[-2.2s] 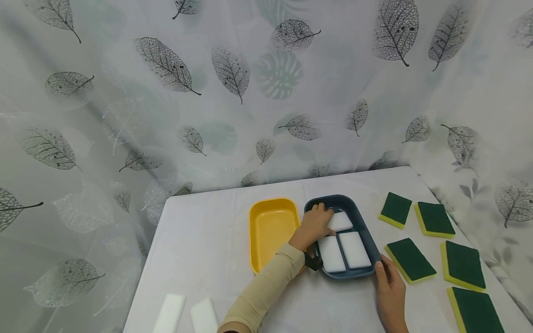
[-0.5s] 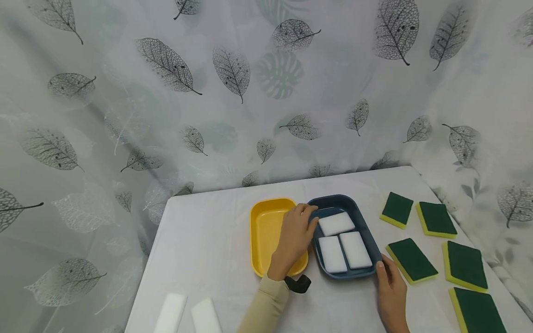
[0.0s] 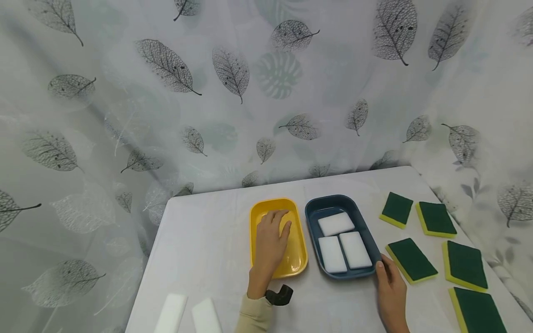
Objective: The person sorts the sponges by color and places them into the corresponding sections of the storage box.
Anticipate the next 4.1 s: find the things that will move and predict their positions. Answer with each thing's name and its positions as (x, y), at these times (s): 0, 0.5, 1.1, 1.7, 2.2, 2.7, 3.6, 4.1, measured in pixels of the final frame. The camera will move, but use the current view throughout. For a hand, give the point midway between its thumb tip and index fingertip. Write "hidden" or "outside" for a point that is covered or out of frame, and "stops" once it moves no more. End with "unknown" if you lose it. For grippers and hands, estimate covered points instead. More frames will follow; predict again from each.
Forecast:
white sponge: (172, 314) (172, 314) (172, 314) (172, 314) hidden hidden (184, 305) (191, 290)
left hand: (292, 217) (263, 230) (222, 247) (195, 267) (186, 283) (188, 294) (197, 304) (200, 290)

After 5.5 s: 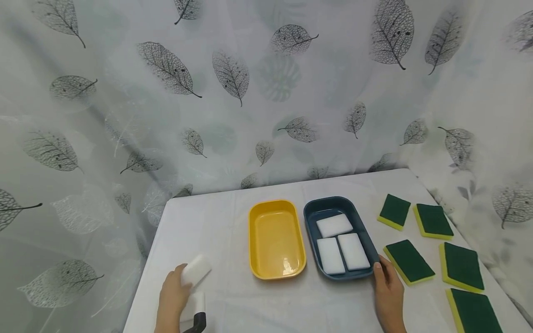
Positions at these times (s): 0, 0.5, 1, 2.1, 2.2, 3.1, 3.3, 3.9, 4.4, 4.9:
white sponge: (194, 273) (192, 289) (192, 288) (188, 298) (186, 298) (200, 276) (209, 266) (220, 257) (218, 251) (220, 244)
white sponge: (193, 305) (193, 305) (193, 305) (195, 306) (194, 306) (212, 279) (221, 268) (229, 263) (227, 257) (228, 254)
left hand: (191, 274) (189, 287) (190, 287) (179, 302) (176, 302) (194, 273) (204, 263) (216, 253) (214, 248) (217, 241)

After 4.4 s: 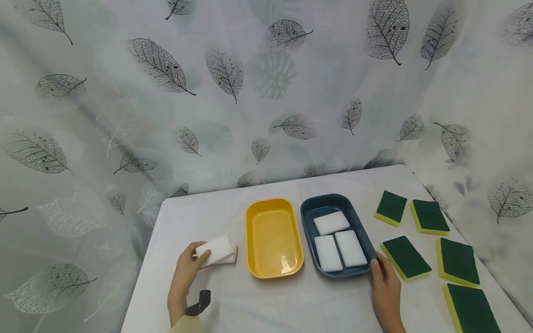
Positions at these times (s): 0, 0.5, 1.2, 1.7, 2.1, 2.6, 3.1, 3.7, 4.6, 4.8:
white sponge: (215, 251) (216, 244) (224, 227) (244, 215) (266, 210) (283, 210) (297, 211) (313, 219) (323, 229) (325, 231)
left hand: (210, 248) (213, 241) (224, 231) (240, 219) (262, 214) (279, 216) (291, 217) (307, 222) (319, 217) (322, 218)

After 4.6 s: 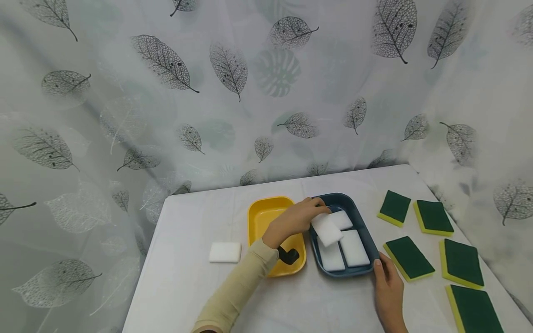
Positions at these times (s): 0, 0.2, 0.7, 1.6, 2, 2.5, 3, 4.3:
left hand: (322, 216) (325, 217) (326, 221) (325, 223) (326, 219) (332, 214) (324, 207) (250, 222)

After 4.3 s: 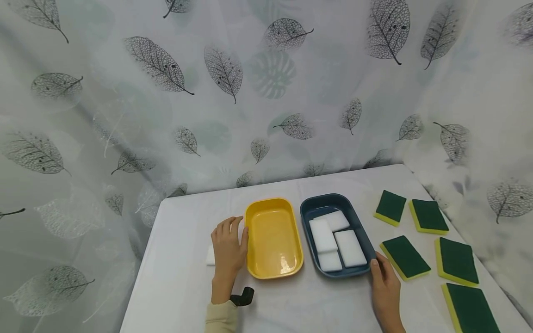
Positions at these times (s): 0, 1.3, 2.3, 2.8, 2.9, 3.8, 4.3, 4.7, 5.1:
white sponge: (211, 256) (224, 255) (220, 248) (222, 236) (225, 233) (275, 226) (304, 226) (323, 224) (334, 227)
left hand: (247, 224) (227, 250) (216, 246) (221, 237) (226, 234) (272, 224) (301, 222) (321, 216) (332, 218)

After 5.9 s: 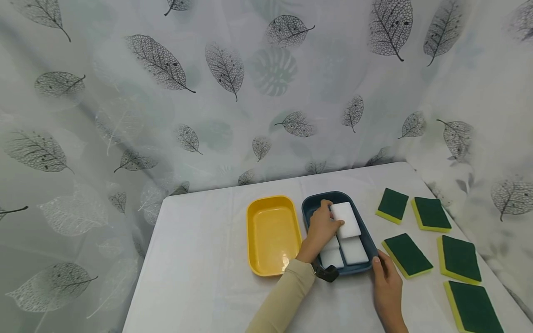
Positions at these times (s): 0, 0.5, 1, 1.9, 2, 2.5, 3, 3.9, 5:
left hand: (340, 212) (340, 215) (339, 217) (332, 208) (328, 207) (300, 206) (264, 218) (251, 236) (251, 238)
right hand: (378, 252) (378, 253) (379, 253) (379, 252) (380, 252) (380, 255) (391, 257) (407, 257) (409, 255)

